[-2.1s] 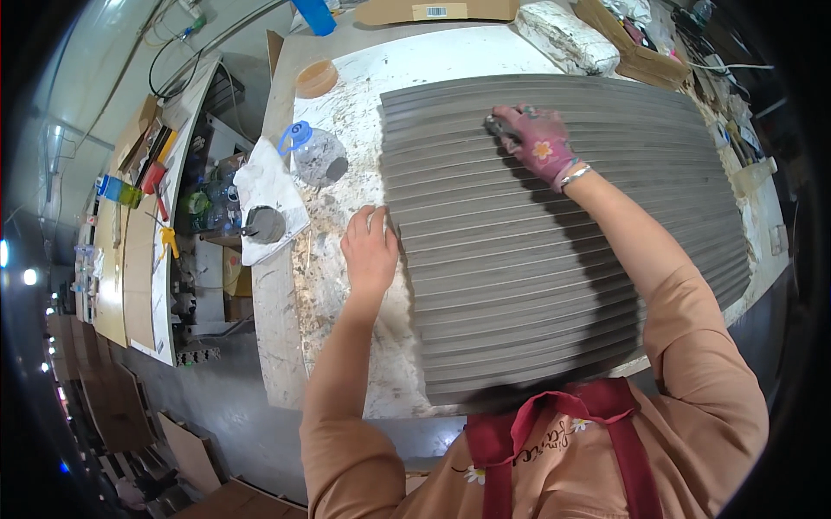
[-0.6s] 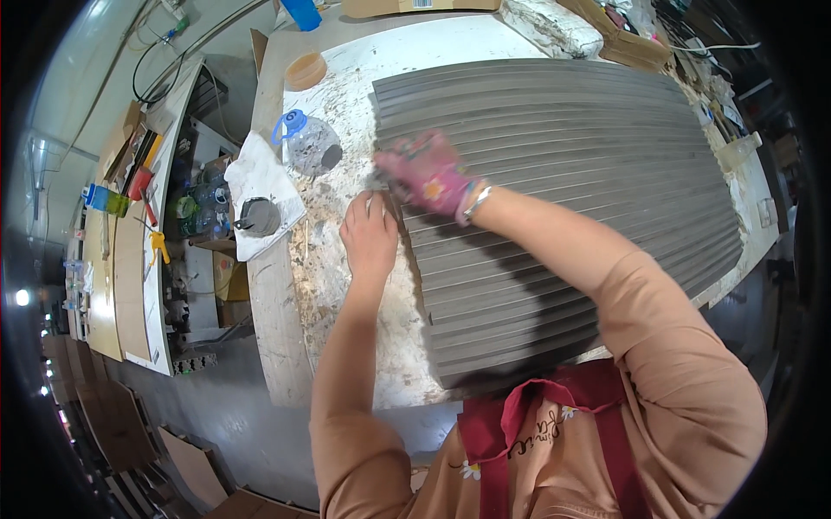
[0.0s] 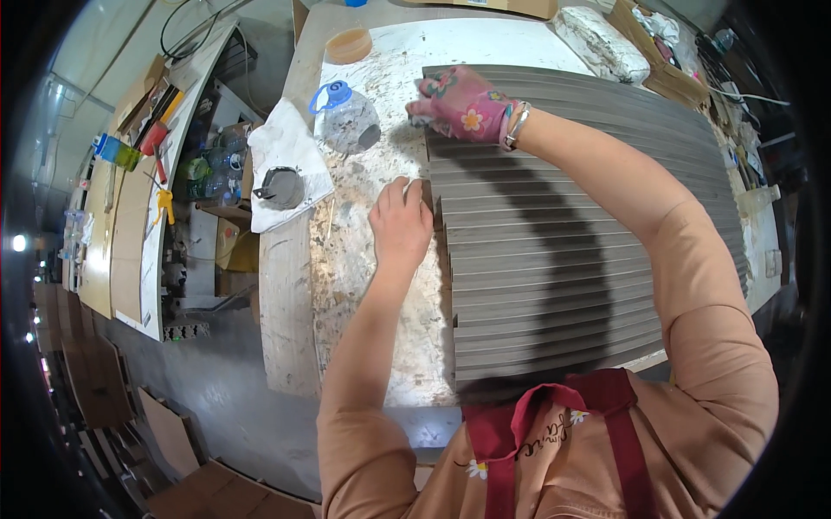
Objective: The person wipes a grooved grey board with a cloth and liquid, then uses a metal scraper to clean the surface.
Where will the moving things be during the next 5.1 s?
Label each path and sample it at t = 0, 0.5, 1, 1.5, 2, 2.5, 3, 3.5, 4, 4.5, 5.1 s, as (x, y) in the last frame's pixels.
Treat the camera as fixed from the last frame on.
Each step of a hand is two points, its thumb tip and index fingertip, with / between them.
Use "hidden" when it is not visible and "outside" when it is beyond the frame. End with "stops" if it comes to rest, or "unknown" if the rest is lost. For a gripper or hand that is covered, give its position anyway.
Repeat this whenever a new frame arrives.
grey rectangular wiping pad: (419, 117) (502, 146) (590, 145) (630, 145) (663, 164) (507, 169) (603, 160) (642, 179) (505, 203) (331, 204) (286, 179)
narrow metal scraper: (264, 193) (264, 193) (264, 193) (264, 193) (264, 193) (264, 193) (264, 193) (264, 193) (264, 193) (276, 179) (259, 174)
left hand: (422, 207)/(417, 184) (418, 208)/(415, 185) (409, 204)/(406, 181) (410, 203)/(405, 180) (412, 204)/(408, 181) (407, 206)/(399, 182) (404, 205)/(399, 181) (392, 204)/(388, 181) (406, 210)/(399, 187) (269, 183)/(262, 188) (240, 167)/(236, 177)
right hand: (437, 118)/(415, 106) (513, 161)/(502, 139) (588, 156)/(590, 129) (630, 155)/(632, 133) (655, 170)/(660, 153) (521, 183)/(513, 159) (603, 172)/(594, 149) (660, 184)/(640, 175) (535, 199)/(506, 199) (337, 203)/(335, 195) (288, 184)/(294, 162)

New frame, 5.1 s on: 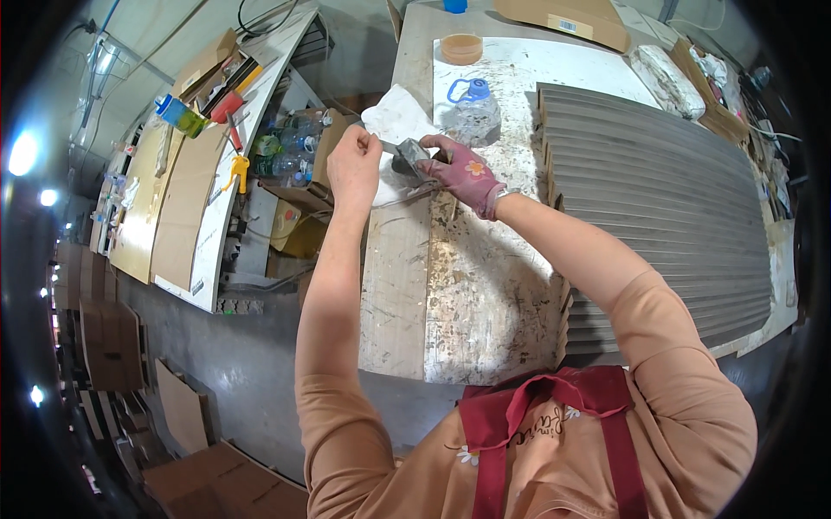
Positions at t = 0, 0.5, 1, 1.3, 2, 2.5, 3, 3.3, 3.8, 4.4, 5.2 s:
grey rectangular wiping pad: (415, 158) (408, 145) (429, 158) (427, 157) (424, 160) (438, 151) (433, 158) (412, 139) (416, 125) (419, 137) (429, 145)
narrow metal scraper: (391, 148) (395, 153) (378, 154) (400, 165) (408, 173) (397, 165) (406, 152) (401, 141) (408, 153) (410, 150) hidden
left hand: (376, 137)/(367, 146) (387, 143)/(379, 151) (349, 156)/(348, 167) (370, 177)/(371, 181) (390, 182)/(389, 188) (379, 165)/(376, 172) (395, 149)/(388, 154) (398, 140)/(388, 145) (402, 162)/(395, 165) (402, 153)/(394, 154) (410, 147)/(402, 150)
right hand: (421, 163)/(423, 145) (413, 152)/(418, 146) (441, 147)/(426, 158) (444, 152)/(430, 156) (438, 155)/(427, 160) (453, 146)/(436, 152) (441, 172)/(436, 165) (421, 146)/(423, 136) (426, 122)/(419, 128) (424, 142)/(426, 139) (439, 154)/(434, 143)

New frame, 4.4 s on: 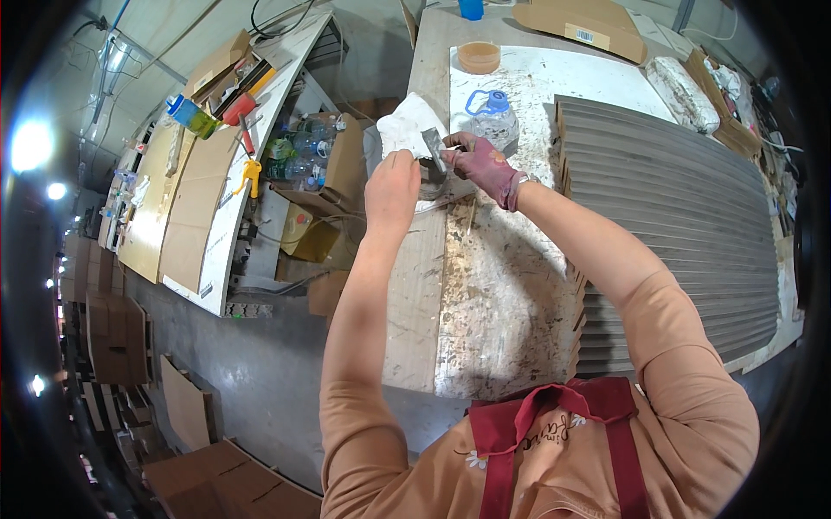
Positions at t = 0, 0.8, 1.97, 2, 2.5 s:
grey rectangular wiping pad: (435, 149) (446, 158) (434, 197) (441, 210) (607, 230)
narrow metal scraper: (426, 162) hidden (410, 184) (409, 193) hidden
left hand: (418, 165)/(410, 167) (427, 160)/(419, 163) (405, 172)/(400, 171) (398, 175)/(394, 172) (491, 262)/(491, 240)
right hand: (440, 155)/(442, 150) (455, 168)/(451, 156) (454, 210)/(448, 192) (456, 223)/(450, 202) (608, 254)/(613, 222)

